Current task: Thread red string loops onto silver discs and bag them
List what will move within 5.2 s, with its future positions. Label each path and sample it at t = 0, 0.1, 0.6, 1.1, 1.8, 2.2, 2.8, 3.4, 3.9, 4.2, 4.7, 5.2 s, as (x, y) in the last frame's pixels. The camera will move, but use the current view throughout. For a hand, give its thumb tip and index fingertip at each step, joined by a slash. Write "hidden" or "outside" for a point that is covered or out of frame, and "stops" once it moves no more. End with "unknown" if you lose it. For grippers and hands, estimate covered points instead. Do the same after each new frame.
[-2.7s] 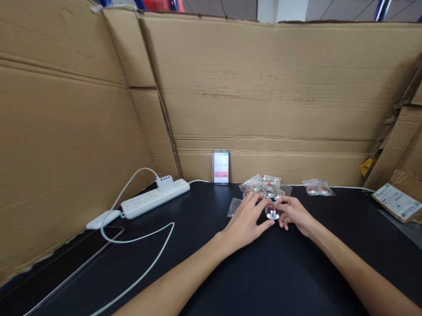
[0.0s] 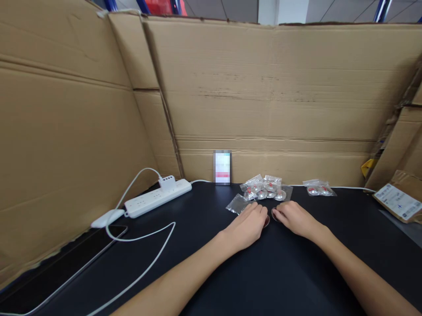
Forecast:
red string loop: hidden hidden (279, 212) (280, 211) (279, 211) (278, 212) (278, 214) (279, 214) (279, 214) (279, 214) (280, 213) (277, 230)
left hand: (266, 218)/(264, 223) (267, 216)/(263, 222) (263, 214)/(263, 220) (261, 220)/(264, 225) (264, 222)/(265, 229) (268, 218)/(265, 224) (269, 215)/(265, 222) (268, 216)/(265, 223) (270, 217)/(266, 222) (269, 217)/(266, 222) (276, 223)/(270, 227) (263, 214)/(267, 219)
right hand: (275, 210)/(281, 221) (276, 210)/(281, 220) (281, 210)/(279, 217) (283, 211)/(277, 218) (281, 211)/(276, 217) (281, 211)/(276, 217) (284, 212)/(277, 220) (286, 212)/(279, 220) (286, 212)/(279, 220) (286, 212)/(279, 220) (282, 218)/(279, 217) (283, 220)/(281, 222)

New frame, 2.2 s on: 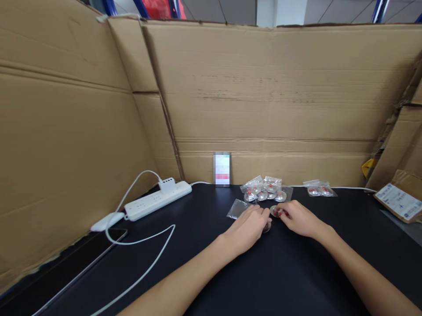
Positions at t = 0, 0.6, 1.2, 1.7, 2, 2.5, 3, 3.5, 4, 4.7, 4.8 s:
silver metal disc: (267, 226) (267, 214) stops
red string loop: hidden hidden hidden hidden hidden hidden (265, 231) (268, 228) (267, 207) (274, 201) (278, 199)
red string loop: (278, 213) (278, 215) (279, 215) (279, 215) (279, 215) (280, 214) (277, 232) stops
left hand: (269, 219)/(265, 226) (270, 217)/(265, 223) (269, 217)/(266, 224) (270, 218)/(266, 223) (270, 218)/(266, 223) (276, 225)/(271, 228) (263, 215)/(267, 221) (263, 228)/(266, 229) (265, 209)/(267, 211) (269, 209)/(272, 201) (267, 210)/(270, 198)
right hand: (281, 212)/(276, 218) (284, 213)/(278, 221) (286, 213)/(280, 222) (286, 213)/(279, 221) (286, 213)/(279, 221) (282, 219)/(280, 218) (283, 221)/(281, 223) (269, 232)/(270, 231) (268, 208)/(270, 208) (277, 196)/(274, 198) (279, 194)/(277, 196)

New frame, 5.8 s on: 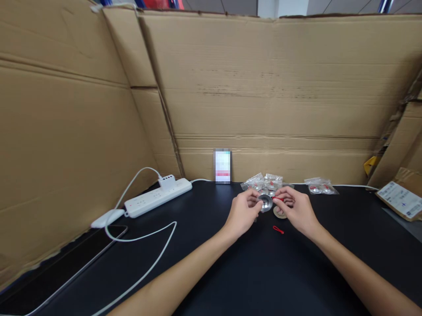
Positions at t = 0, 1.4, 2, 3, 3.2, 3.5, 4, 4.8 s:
silver metal disc: (264, 203) (272, 202) (267, 204) (268, 206) (267, 210) (262, 210) (264, 216) (260, 218)
silver metal disc: (280, 212) (280, 212) (280, 212) (280, 212) (280, 212) (280, 212) (280, 212) (265, 213)
red string loop: (276, 198) (279, 202) (274, 205) (271, 206) (268, 210) (263, 210) (264, 216) hidden
red string loop: (278, 230) (278, 230) (278, 230) (278, 230) (277, 229) (276, 228) (281, 207) (277, 200)
left hand: (265, 203)/(262, 200) (273, 204)/(274, 196) (271, 206)/(267, 200) (271, 203)/(271, 205) (270, 208)/(272, 212) (264, 208)/(267, 209) (265, 211)/(268, 208) (268, 213)/(270, 214)
right hand: (274, 200)/(272, 196) (276, 202)/(272, 205) (273, 207)/(267, 208) (270, 216)/(267, 191) (271, 218)/(265, 194) (280, 229)/(281, 232) (282, 207)/(280, 209) (278, 201)/(277, 203)

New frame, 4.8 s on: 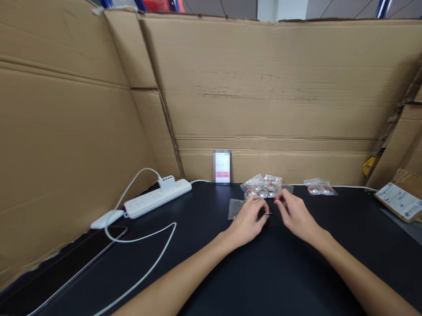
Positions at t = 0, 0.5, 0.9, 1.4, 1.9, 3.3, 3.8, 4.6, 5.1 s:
silver metal disc: (265, 213) (266, 202) (271, 205) (273, 204) (273, 200) (266, 201) (264, 203) (267, 209) (274, 200)
red string loop: (276, 201) (269, 202) (275, 204) (275, 205) (275, 204) (269, 203) (266, 203) (267, 208) (275, 199)
left hand: (268, 214)/(270, 214) (270, 202)/(270, 203) (275, 205)/(280, 206) (277, 207)/(285, 200) (280, 211)/(283, 197) (269, 200)/(271, 200) (267, 204)/(266, 202) (263, 200)/(266, 202) (257, 218)/(260, 216)
right hand: (278, 202)/(276, 204) (274, 205)/(268, 204) (277, 203)/(274, 207) (276, 203)/(275, 207) (277, 202)/(275, 206) (271, 208)/(264, 201) (272, 206)/(262, 198) (270, 205)/(268, 204) (276, 197)/(276, 199)

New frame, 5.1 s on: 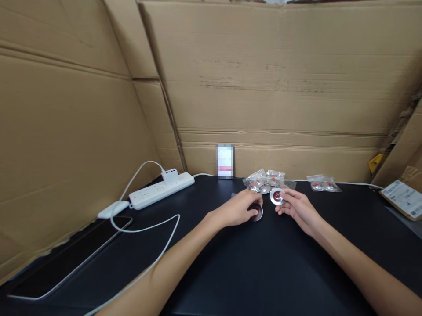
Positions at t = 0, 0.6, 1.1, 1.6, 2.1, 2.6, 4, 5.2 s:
silver metal disc: (256, 212) hidden hidden (267, 204) (268, 204) (268, 204) (269, 206) (268, 202)
silver metal disc: (277, 196) (266, 197) (267, 198) (267, 197) (269, 197) stops
red string loop: (278, 195) (266, 198) (269, 199) (272, 200) stops
left hand: (258, 213)/(262, 211) (266, 193)/(268, 197) (273, 199)/(274, 198) (274, 200)/(276, 198) (272, 198)/(273, 199) (268, 197)/(271, 199) (273, 200)/(277, 201) (272, 196)/(275, 199)
right hand: (279, 193)/(278, 195) (273, 200)/(270, 191) (271, 205)/(266, 196) (276, 199)/(272, 199) (275, 200)/(275, 202) (278, 194)/(279, 201) (276, 200)/(276, 205) (274, 199)/(274, 204)

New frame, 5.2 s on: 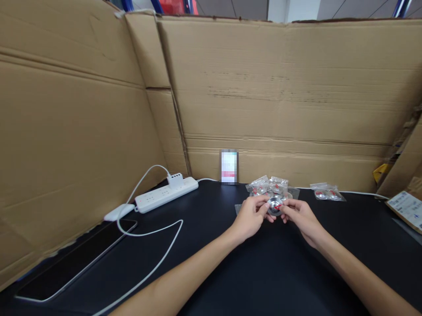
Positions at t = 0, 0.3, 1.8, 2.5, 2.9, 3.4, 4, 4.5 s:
clear plastic zip bag: (238, 209) (238, 209) (266, 199) (269, 215) (272, 214) (285, 241) (284, 249) (281, 246)
silver metal disc: (276, 204) (274, 205) (279, 200) (277, 210) (276, 216) (287, 244) (289, 251) (286, 247)
left hand: (276, 203)/(279, 206) (274, 203)/(276, 205) (266, 192)/(262, 194) (275, 206)/(271, 201) (275, 205)/(270, 202) (285, 220)/(282, 220) (277, 225)/(284, 221) (273, 219)/(279, 218)
right hand: (277, 206)/(277, 211) (277, 206)/(277, 209) (282, 202)/(284, 204) (282, 201)/(281, 198) (279, 205)/(281, 208) (292, 221)/(290, 222) (293, 230)/(290, 220) (293, 230)/(291, 222)

